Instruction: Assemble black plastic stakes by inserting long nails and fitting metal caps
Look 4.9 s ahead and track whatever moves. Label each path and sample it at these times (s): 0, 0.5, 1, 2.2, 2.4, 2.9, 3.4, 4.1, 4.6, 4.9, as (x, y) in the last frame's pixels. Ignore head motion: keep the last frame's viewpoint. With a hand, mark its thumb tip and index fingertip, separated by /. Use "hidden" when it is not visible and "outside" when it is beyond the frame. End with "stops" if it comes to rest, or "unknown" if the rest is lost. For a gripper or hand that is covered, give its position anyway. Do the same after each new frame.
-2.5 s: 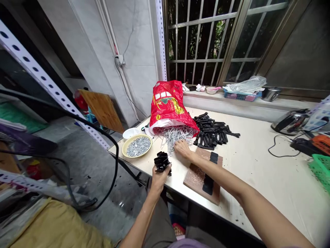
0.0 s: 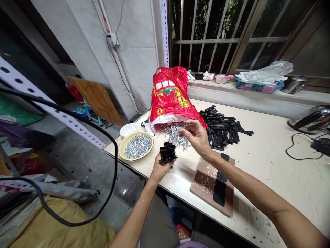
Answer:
bundle of black plastic stakes: (168, 152) (161, 148) (158, 147) (170, 154) (169, 149) (166, 149) (175, 149) (174, 149) (176, 149) (177, 149)
long silver nail: (178, 134) (174, 143) (175, 141) (166, 145) hidden hidden hidden hidden hidden hidden
long silver nail: hidden hidden hidden hidden hidden (189, 142) (180, 137) (178, 140) (174, 138) (175, 139)
left hand: (177, 158)/(172, 153) (171, 155)/(166, 151) (168, 152)/(164, 151) (181, 156)/(176, 156) (180, 155)/(176, 154) (177, 152)/(173, 151) (177, 155)/(175, 146) (174, 155)/(175, 146) (179, 155)/(177, 145) (180, 155)/(177, 144)
right hand: (181, 132)/(183, 124) (176, 140)/(175, 140) (176, 139)/(174, 138) (172, 144)/(163, 145) (175, 141)/(168, 132) (191, 143)/(192, 144) (184, 134)/(183, 134) (182, 137)/(181, 138) (176, 141)/(176, 141) (176, 142)/(176, 141)

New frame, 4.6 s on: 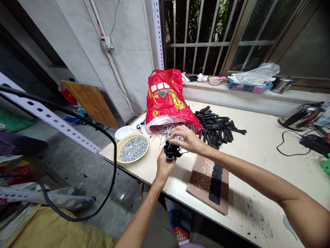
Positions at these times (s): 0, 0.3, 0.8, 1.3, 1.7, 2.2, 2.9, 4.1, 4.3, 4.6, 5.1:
bundle of black plastic stakes: (172, 150) (172, 150) (164, 148) (161, 147) (168, 147) (169, 144) (165, 139) (168, 130) (172, 127) (168, 125) (171, 126)
long silver nail: hidden hidden (190, 141) (190, 133) (172, 146) hidden hidden hidden hidden hidden hidden
left hand: (175, 156)/(172, 146) (175, 156)/(173, 145) (173, 155)/(169, 150) (171, 151)/(167, 150) (174, 154)/(171, 148) (175, 145)/(175, 142) (179, 141)/(176, 136) (181, 130)/(177, 131) (186, 129)/(182, 128) (184, 122)/(181, 122) (190, 126)/(185, 124)
right hand: (170, 142)/(170, 142) (170, 143)/(170, 143) (190, 139)/(192, 140) (192, 133)/(192, 134) (175, 140)/(177, 142) (179, 138)/(174, 129) (174, 151)/(173, 136) (207, 137)/(204, 128) (212, 135)/(209, 128) (212, 135)/(210, 127) (215, 140)/(211, 133)

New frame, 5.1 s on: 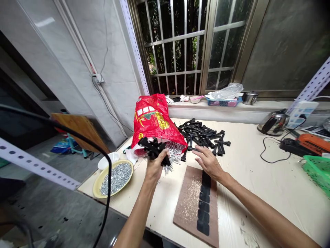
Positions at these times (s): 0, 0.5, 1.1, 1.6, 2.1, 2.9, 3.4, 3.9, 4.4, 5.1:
bundle of black plastic stakes: (154, 149) (171, 149) (194, 148) (202, 155) (201, 160) stops
black plastic stake with nail: hidden hidden (219, 148) (224, 157) (200, 205) (204, 213) (204, 218) (209, 216) (218, 225) (222, 227)
handful of small metal caps: hidden hidden hidden hidden hidden hidden hidden (122, 167) (158, 183) (157, 180)
left hand: (167, 148)/(164, 147) (179, 151)/(178, 150) (199, 153)/(197, 148) (210, 163)/(211, 150) (200, 210)/(202, 199) (129, 178)/(124, 166) (127, 175)/(128, 175) (127, 165)/(128, 168) (163, 186)/(163, 186) (165, 186)/(167, 182)
right hand: (197, 158)/(192, 151) (212, 156)/(210, 154) (220, 144)/(223, 139) (230, 152)/(230, 148) (201, 207)/(191, 195) (201, 213)/(193, 203) (202, 223)/(195, 211) (207, 223)/(201, 209) (214, 226)/(208, 216) (215, 226)/(209, 220)

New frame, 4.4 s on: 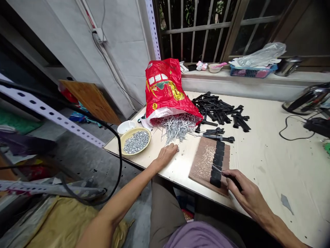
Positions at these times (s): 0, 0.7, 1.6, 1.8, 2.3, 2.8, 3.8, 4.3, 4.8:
black plastic stake with nail: (233, 180) (235, 182) (234, 176) (220, 163) (195, 150) (198, 153) (202, 154) (199, 152) (202, 154)
left hand: (178, 151)/(176, 151) (180, 151)/(181, 148) (190, 151)/(190, 153) (187, 146)/(187, 148) (180, 143)/(179, 143) (184, 146)/(183, 144) (189, 146)/(187, 144) stops
right hand: (229, 181)/(223, 174) (230, 181)/(224, 177) (230, 173)/(222, 169) (215, 161)/(207, 157) (188, 148)/(182, 143) (190, 150)/(188, 148) (193, 148)/(193, 149) stops

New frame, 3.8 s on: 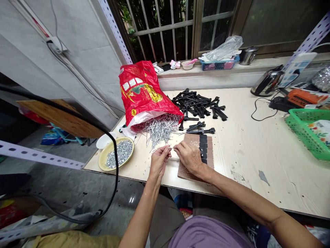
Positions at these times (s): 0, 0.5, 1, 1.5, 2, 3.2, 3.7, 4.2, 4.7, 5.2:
black plastic stake with nail: (185, 152) (182, 152) (184, 153) (190, 149) (222, 136) (244, 155) (251, 152) stops
black plastic stake with nail: hidden hidden hidden hidden hidden hidden (203, 129) (199, 130) (192, 140) (193, 143)
left hand: (170, 148)/(169, 146) (171, 148)/(170, 146) (170, 148)/(169, 146) (172, 145)/(174, 144) (195, 155)/(194, 149) (170, 145)/(176, 144) (176, 149)/(174, 142) (155, 144)/(165, 140) (147, 143)/(163, 135) (149, 143)/(166, 136)
right hand: (175, 149)/(176, 149) (175, 150)/(175, 149) (176, 150)/(174, 149) (182, 148)/(180, 147) (208, 143)/(207, 145) (227, 151)/(224, 151) (190, 130)/(191, 132) (182, 130)/(180, 130) (178, 144)/(175, 145) (180, 147)/(177, 148)

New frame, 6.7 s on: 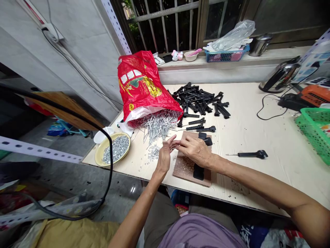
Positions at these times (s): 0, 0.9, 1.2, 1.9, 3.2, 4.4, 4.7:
black plastic stake with nail: (196, 143) (199, 145) (200, 145) (211, 150) (210, 151) stops
left hand: (165, 140)/(176, 136) (180, 129)/(182, 120) (172, 125)/(180, 121) (172, 145)/(174, 144) (181, 146)/(181, 145) stops
right hand: (181, 148)/(178, 148) (191, 144)/(187, 143) (191, 145)/(187, 143) (198, 145)/(193, 144) (190, 149)/(189, 148) stops

